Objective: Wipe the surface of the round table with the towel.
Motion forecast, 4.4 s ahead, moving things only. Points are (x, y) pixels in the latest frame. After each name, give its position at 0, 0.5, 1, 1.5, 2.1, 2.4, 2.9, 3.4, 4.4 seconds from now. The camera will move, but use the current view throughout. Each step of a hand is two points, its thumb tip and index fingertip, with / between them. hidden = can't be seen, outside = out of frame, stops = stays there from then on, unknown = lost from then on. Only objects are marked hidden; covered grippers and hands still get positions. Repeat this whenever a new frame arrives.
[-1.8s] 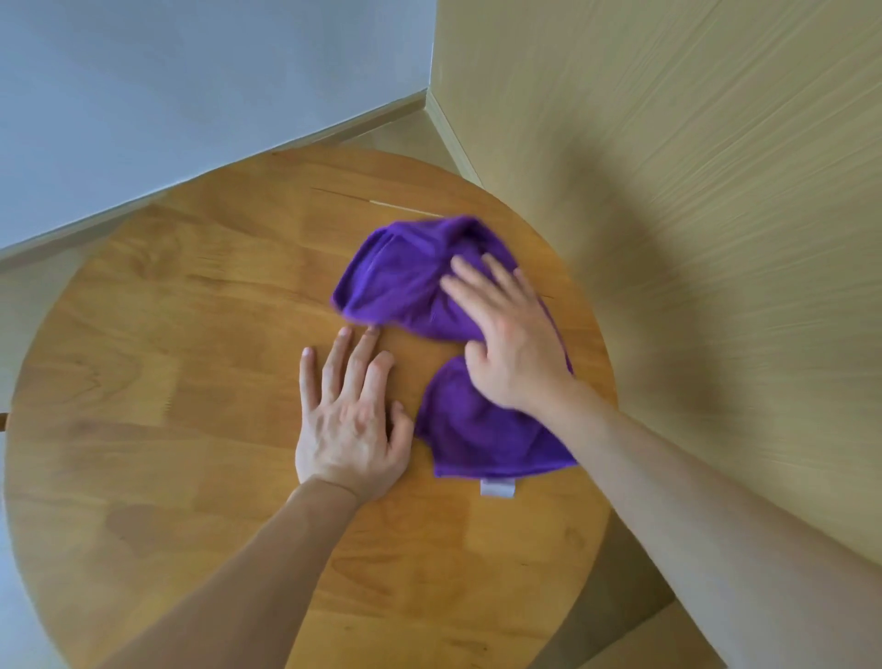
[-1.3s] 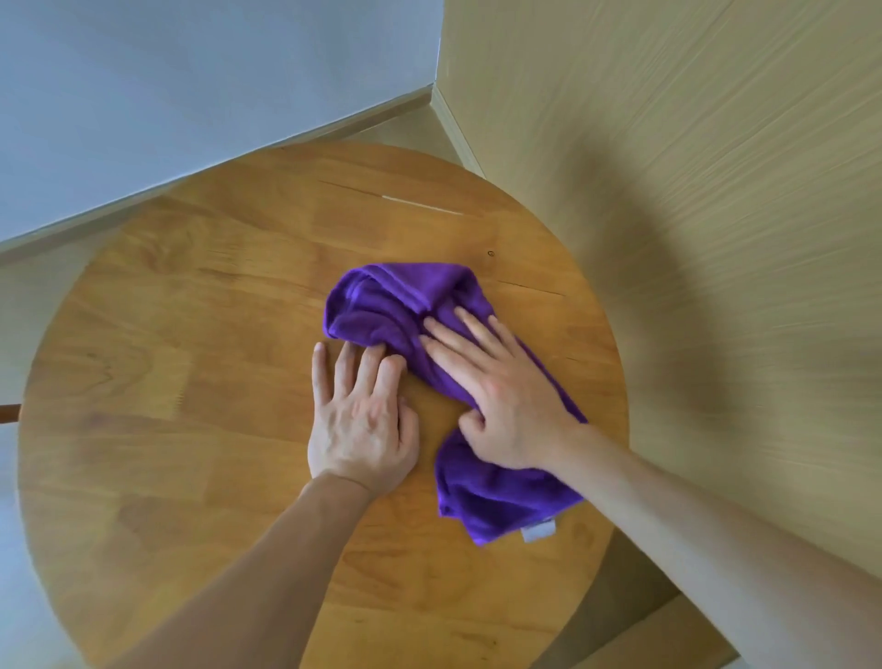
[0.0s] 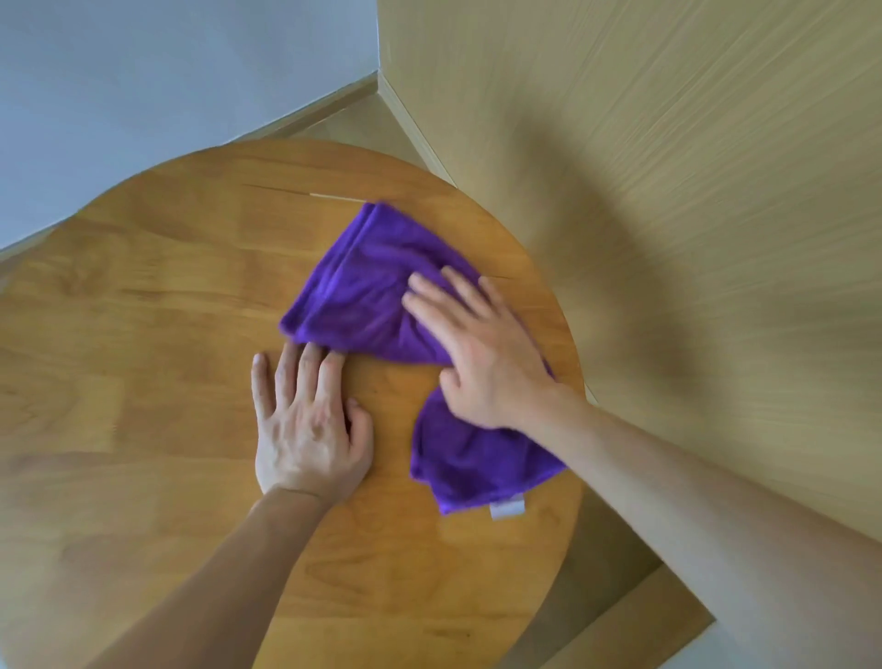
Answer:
purple towel: (438, 348) (399, 291) (399, 330) (355, 261) (354, 246) (318, 261) (319, 228) (322, 278) (319, 307)
left hand: (347, 405)/(335, 352) (349, 405)/(338, 345) (295, 350)/(292, 300) (258, 329)/(262, 275) (249, 329)/(264, 275) (246, 333)/(262, 280) (246, 331)/(257, 270) (249, 328)/(262, 273) (251, 336)/(260, 292)
right hand: (452, 370)/(416, 293) (384, 331)/(378, 249) (389, 362)/(372, 288) (316, 228)/(348, 167) (323, 229)/(351, 174) (294, 277)/(286, 216) (282, 223)/(295, 159) (289, 261)/(294, 196) (329, 340)/(276, 259)

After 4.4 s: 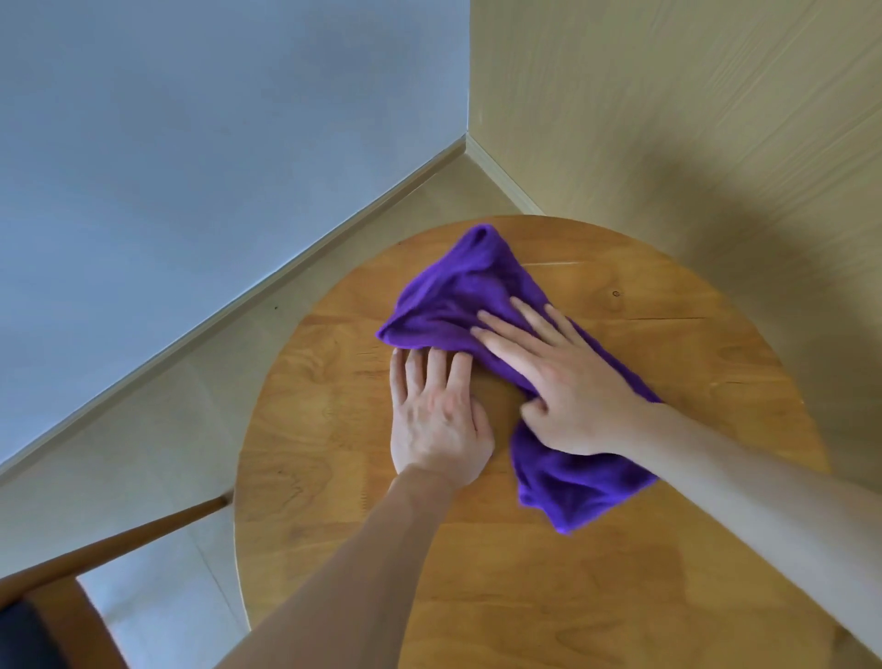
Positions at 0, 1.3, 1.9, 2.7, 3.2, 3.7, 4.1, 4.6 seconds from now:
purple towel: (524, 370) (453, 349) (434, 354) (393, 377) (424, 358) (468, 332) (435, 382) (415, 383)
left hand: (463, 403)/(461, 361) (373, 426)/(347, 359) (361, 422)/(347, 359) (357, 425)/(340, 369) stops
right hand: (537, 400)/(478, 329) (402, 338)/(417, 272) (391, 341)/(380, 278) (351, 374)/(319, 318) (381, 357)/(361, 288) (438, 327)/(419, 254) (436, 396)/(380, 333) (384, 395)/(343, 327)

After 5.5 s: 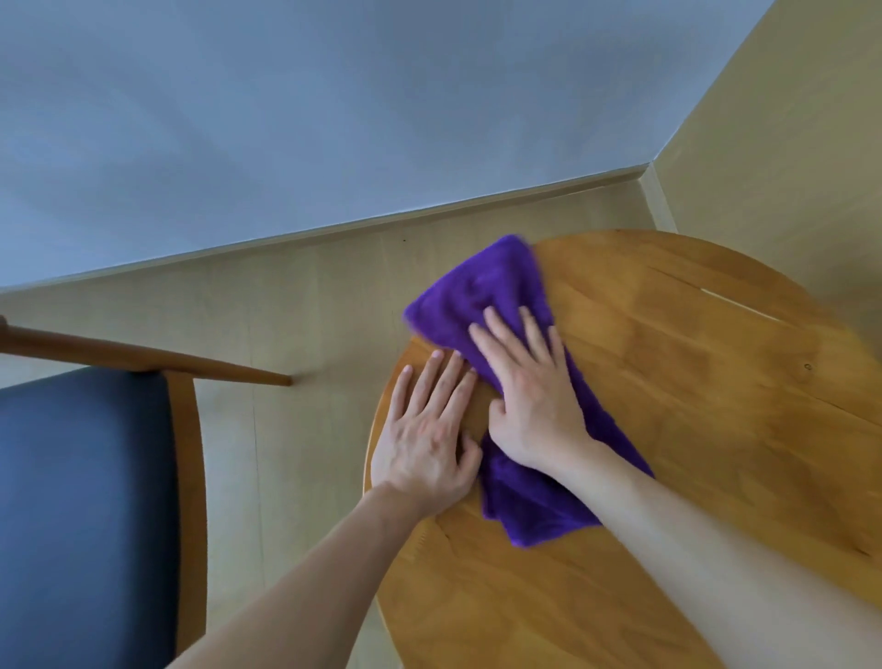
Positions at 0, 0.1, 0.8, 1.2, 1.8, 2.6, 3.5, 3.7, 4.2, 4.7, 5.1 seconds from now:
purple towel: (528, 389) (524, 396) (554, 368) (513, 384) (502, 378) (501, 420) (471, 459) (492, 430) (471, 497) (473, 516) (497, 608)
left hand: (466, 436)/(468, 368) (467, 435)/(467, 371) (471, 433)/(466, 370) (472, 438)/(467, 374) (467, 437)/(457, 377) (450, 506)/(421, 446) (431, 511)/(403, 449) (432, 515)/(403, 449) (400, 524)/(396, 477) (382, 492)/(393, 463) (414, 483)/(426, 421)
right hand: (501, 398)/(481, 321) (523, 413)/(479, 341) (532, 364)/(505, 291) (504, 383)/(462, 319) (491, 380)/(449, 315) (490, 419)/(438, 361) (450, 465)/(399, 412) (488, 426)/(443, 371) (454, 528)/(417, 450) (435, 548)/(392, 475) (485, 608)/(426, 561)

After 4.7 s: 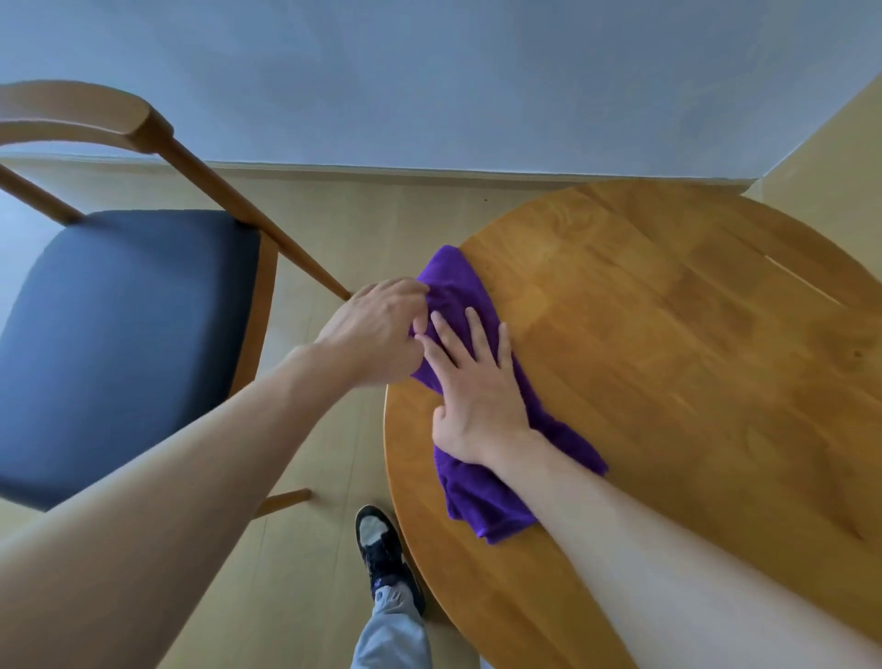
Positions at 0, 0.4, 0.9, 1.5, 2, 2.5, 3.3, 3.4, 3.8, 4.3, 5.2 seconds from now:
purple towel: (482, 393) (482, 465) (458, 478) (444, 486) (466, 556) (520, 617) (498, 598) (481, 582) (530, 633) (529, 632) (788, 665)
left hand: (415, 334)/(429, 321) (441, 345)/(466, 301) (452, 364)/(466, 300) (433, 410)/(464, 296) (447, 446)/(490, 372) (439, 503)/(492, 386) (436, 483)/(493, 385) (438, 452)/(494, 383) (430, 506)/(496, 387) (470, 546)/(517, 435) (556, 666)/(668, 542)
right hand: (443, 409)/(424, 338) (473, 457)/(432, 414) (435, 473)/(408, 410) (425, 500)/(411, 426) (431, 565)/(420, 477) outside/(478, 599) (493, 659)/(457, 575) (467, 622)/(438, 544) outside/(506, 635) outside/(512, 631) outside/(782, 644)

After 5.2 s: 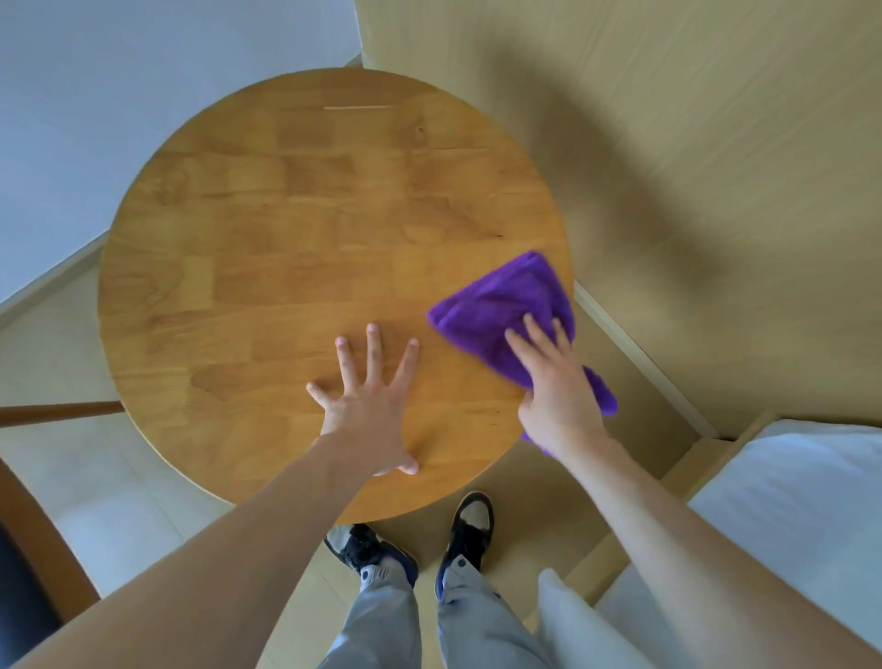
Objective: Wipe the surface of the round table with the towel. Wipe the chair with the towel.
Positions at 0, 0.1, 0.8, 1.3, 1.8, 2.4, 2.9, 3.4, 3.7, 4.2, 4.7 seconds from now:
purple towel: (524, 335) (536, 307) (529, 265) (459, 388) (343, 493) hidden hidden hidden hidden outside outside
left hand: (422, 471)/(411, 335) (421, 471)/(411, 336) (419, 466)/(409, 333) (414, 467)/(404, 350) (300, 411)/(266, 400) unknown
right hand: (534, 390)/(513, 328) (538, 354)/(525, 291) (519, 297)/(510, 233) (420, 451)/(438, 371) (396, 498)/(319, 374) unknown

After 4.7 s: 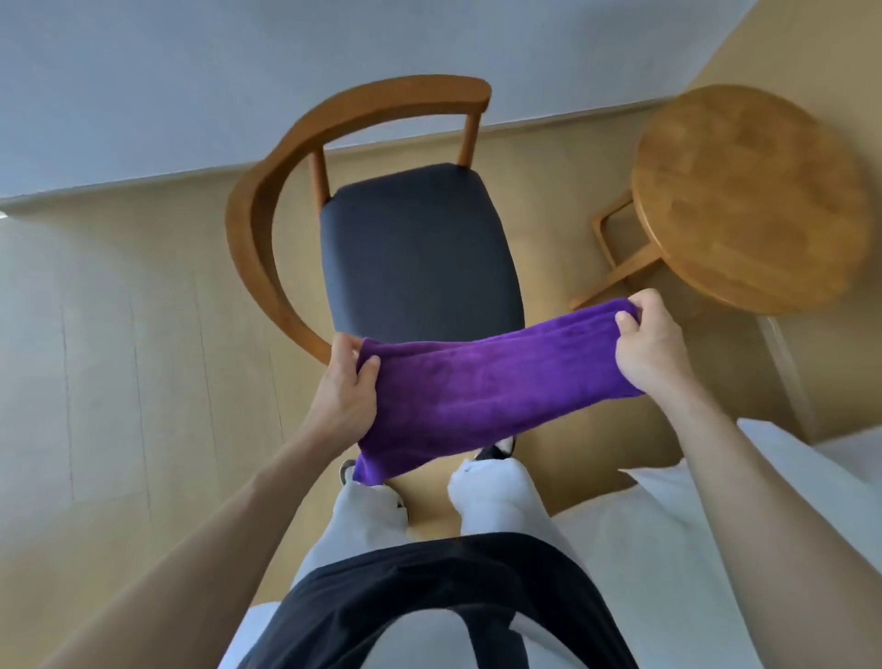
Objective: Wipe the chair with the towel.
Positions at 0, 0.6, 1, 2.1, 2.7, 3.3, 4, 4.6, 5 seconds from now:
purple towel: (493, 383) (483, 367) (501, 367) (515, 358) (472, 368) (499, 367) (486, 368) (471, 373) (489, 369)
left hand: (366, 355)/(369, 358) (431, 410)/(418, 360) (423, 403)/(422, 365) (447, 409)/(444, 367) (396, 400)/(402, 357) (394, 399)/(372, 371) (383, 405)/(365, 373) (371, 395)/(369, 372) (379, 407)/(365, 374)
right hand: (626, 311)/(622, 308) (523, 371)/(541, 342) (477, 367)/(488, 360) (502, 345)/(538, 329) (457, 354)/(515, 347) (521, 342)/(578, 326) (512, 342)/(567, 332) (476, 355)/(527, 348) (520, 343)/(576, 329)

